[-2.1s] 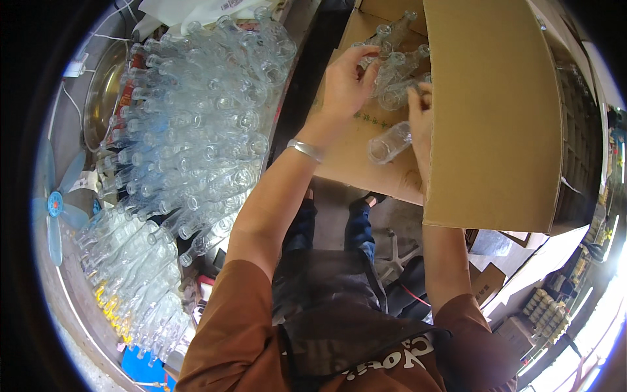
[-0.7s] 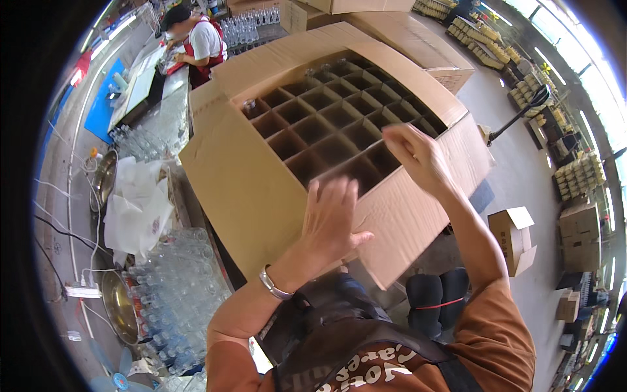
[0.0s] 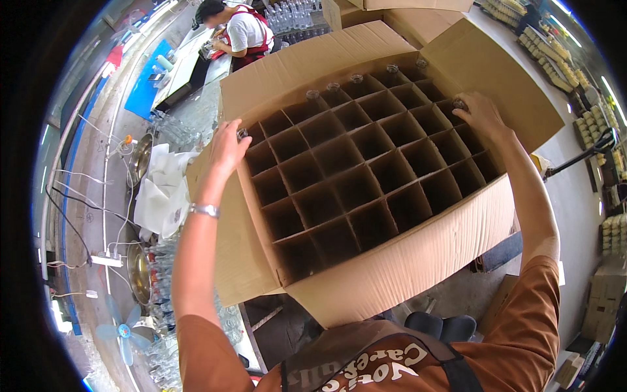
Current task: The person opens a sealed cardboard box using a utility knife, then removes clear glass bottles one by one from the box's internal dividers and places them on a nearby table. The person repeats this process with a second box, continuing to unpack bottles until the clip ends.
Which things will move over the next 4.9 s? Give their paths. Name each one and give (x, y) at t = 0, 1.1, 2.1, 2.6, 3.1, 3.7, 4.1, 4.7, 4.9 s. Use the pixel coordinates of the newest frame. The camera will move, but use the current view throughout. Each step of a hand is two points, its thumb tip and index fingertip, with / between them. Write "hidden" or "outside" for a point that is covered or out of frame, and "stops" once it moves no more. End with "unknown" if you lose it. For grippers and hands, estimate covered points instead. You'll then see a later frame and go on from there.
bunch of clear glass bottles: (242, 134) (297, 130) (244, 86) (178, 324) (250, 308) (261, 256) (259, 266) (253, 264) (256, 253)
bunch of clear glass bottles: (458, 104) (393, 78) (372, 66) (327, 198) (292, 311) (298, 263) (293, 260) (284, 254) (280, 251)
left hand: (251, 138)/(244, 121) (337, 91)/(334, 73) (236, 24)/(222, 18) (160, 327)/(146, 309) (246, 291)/(238, 282) (264, 259)/(256, 249) (246, 253)/(245, 247) (241, 257)/(233, 248) (242, 264)/(230, 253)
right hand: (459, 110)/(462, 96) (359, 78)/(361, 70) (362, 62)/(367, 52) unknown

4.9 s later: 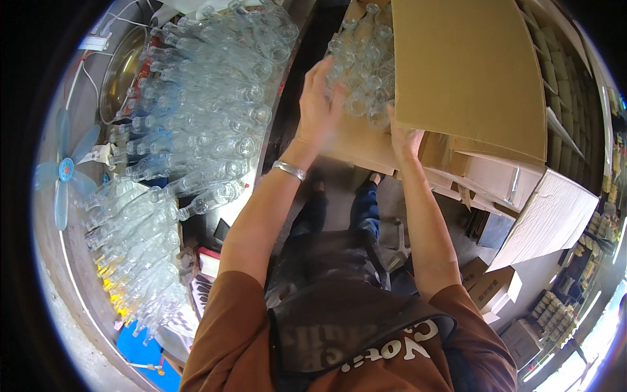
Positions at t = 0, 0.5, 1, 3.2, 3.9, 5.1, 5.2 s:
open cardboard box with dividers: (519, 103) (519, 103) (519, 103) (524, 94) (494, 89) (465, 125) (477, 132)
pair of clear glass bottles: hidden hidden hidden hidden (528, 271) (468, 327) (470, 335)
left hand: (346, 83)/(331, 59) (362, 106)/(360, 84) (408, 137)/(405, 116) (560, 112)/(528, 51) outside (538, 258)/(544, 138) (552, 301)/(573, 177)
right hand: (387, 107)/(405, 100) (388, 190)/(392, 184) (546, 277)/(544, 271) unknown

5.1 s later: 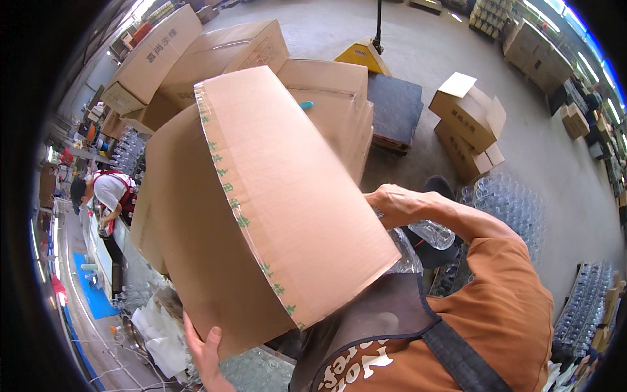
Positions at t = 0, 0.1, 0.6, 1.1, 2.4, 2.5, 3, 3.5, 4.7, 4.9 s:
open cardboard box with dividers: (265, 211) (267, 201) (366, 99) (405, 84) stops
small teal box cutter: (307, 105) (307, 105) (307, 105) (307, 105) (307, 105) (307, 105) (307, 105) (307, 105) (294, 92) (294, 92)
pair of clear glass bottles: (419, 240) (431, 236) (493, 205) (471, 166) (270, 286) (251, 287) (244, 277) (235, 266) hidden hidden
left hand: (218, 327)/(190, 300) (222, 330)/(188, 296) (373, 48)/(333, 18) (369, 91)/(345, 78) (263, 296)/(247, 291) (265, 306)/(251, 302) (272, 276)/(255, 272) (252, 269)/(238, 266) (292, 245)/(260, 230) (290, 242)/(260, 227)
right hand: (370, 224)/(352, 207) (387, 218)/(371, 202) (492, 154)/(490, 144) (465, 126)/(460, 115) (211, 294)/(207, 281) (181, 282)/(182, 271) (206, 272)/(208, 267) (227, 219)/(222, 218) (297, 97)/(296, 89) (296, 93)/(293, 88)

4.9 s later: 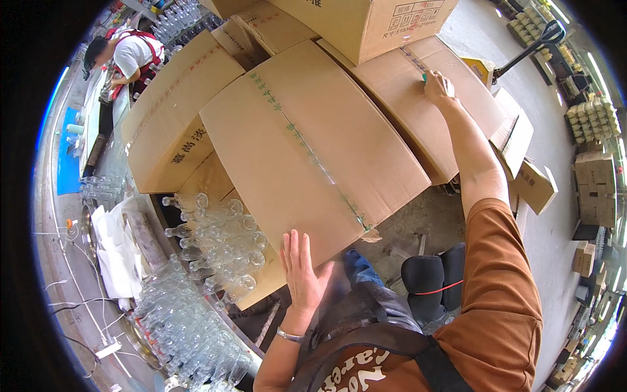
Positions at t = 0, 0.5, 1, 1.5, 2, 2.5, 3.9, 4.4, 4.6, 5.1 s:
small teal box cutter: (425, 78) (350, 160) (316, 295) (341, 327) (380, 232) (380, 230) (256, 56) (247, 66) (251, 63) (253, 56)
left hand: (328, 263)/(305, 233) (328, 251)/(315, 231) (298, 285)/(304, 281) (319, 310)/(325, 310) (337, 238)/(326, 210) (335, 238)/(334, 216) (241, 88)/(235, 82) (237, 82)/(235, 85) (238, 77)/(236, 87) (240, 71)/(240, 84)
right hand: (425, 81)/(424, 72) (353, 158)/(342, 129) (321, 279)/(319, 262) (342, 314)/(335, 300) (378, 223)/(375, 222) (377, 221)/(375, 219) (258, 60)/(256, 59) (253, 70)/(251, 71) (262, 63)/(259, 65) (255, 60)/(254, 60)

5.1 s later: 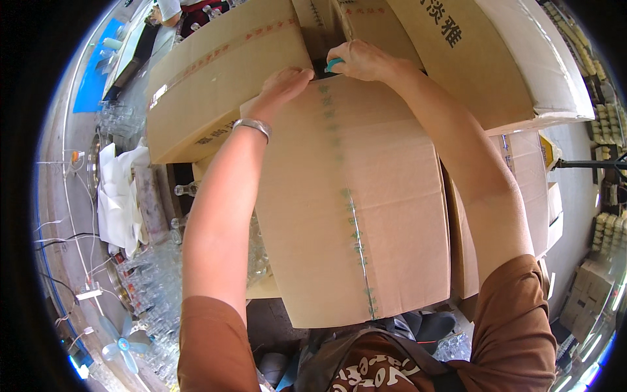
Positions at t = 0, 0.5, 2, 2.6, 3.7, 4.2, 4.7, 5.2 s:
cardboard box with red-printed tape: (495, 59) (495, 59) (495, 59) (495, 59) (494, 42) (504, 50) (517, 56) (527, 88)
small teal box cutter: (333, 65) (336, 70) (376, 338) (556, 274) (582, 124) (588, 120) (590, 100) (590, 184)
left hand: (309, 75)/(303, 87) (310, 76)/(305, 84) (254, 78)/(235, 62) (450, 217)/(408, 152) (504, 66)/(447, 25) (539, 100)/(478, 47) (583, 215)/(563, 148) (540, 207)/(480, 160)
right hand: (333, 69)/(332, 64) (330, 76)/(335, 84) (372, 341)/(379, 334) (552, 278)/(545, 275) (586, 122)/(573, 118) (590, 119)/(581, 118) (590, 94)/(585, 97) (593, 182)/(584, 178)

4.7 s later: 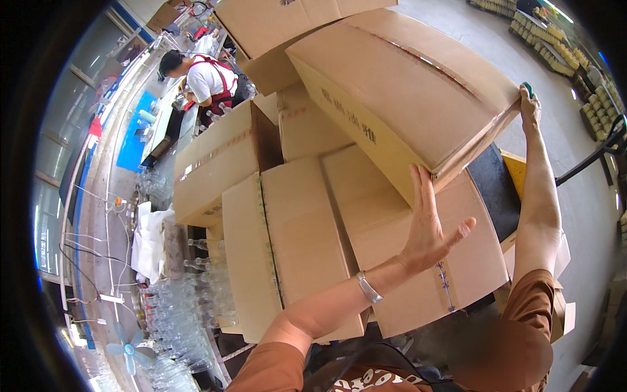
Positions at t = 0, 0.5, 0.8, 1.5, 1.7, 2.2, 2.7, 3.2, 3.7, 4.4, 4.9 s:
cardboard box with red-printed tape: (407, 98) (398, 131) (410, 151) (434, 173) (421, 199) (372, 277) (276, 338) (380, 262) (371, 258) (326, 314) (283, 303)
small teal box cutter: (527, 90) (522, 184) (530, 222) (562, 199) (557, 239) (533, 325) outside (428, 385) (439, 365) (401, 368) (374, 368)
left hand: (475, 223)/(420, 165) (342, 227)/(312, 206) (331, 231)/(310, 212) (394, 300)/(372, 275) (368, 309)/(346, 287) (312, 334)/(296, 322) (220, 283)/(236, 271) (273, 294)/(267, 277) (284, 301)/(273, 281) (218, 287)/(241, 282) (198, 248)/(222, 241)
right hand: (521, 84)/(524, 92) (520, 179)/(517, 182) (529, 217)/(520, 223) (557, 194)/(556, 196) (553, 235)/(550, 234) (529, 322)/(528, 313) outside (418, 341)/(410, 330) (448, 354)/(438, 345) (456, 356)/(449, 344) (382, 359)/(374, 362)

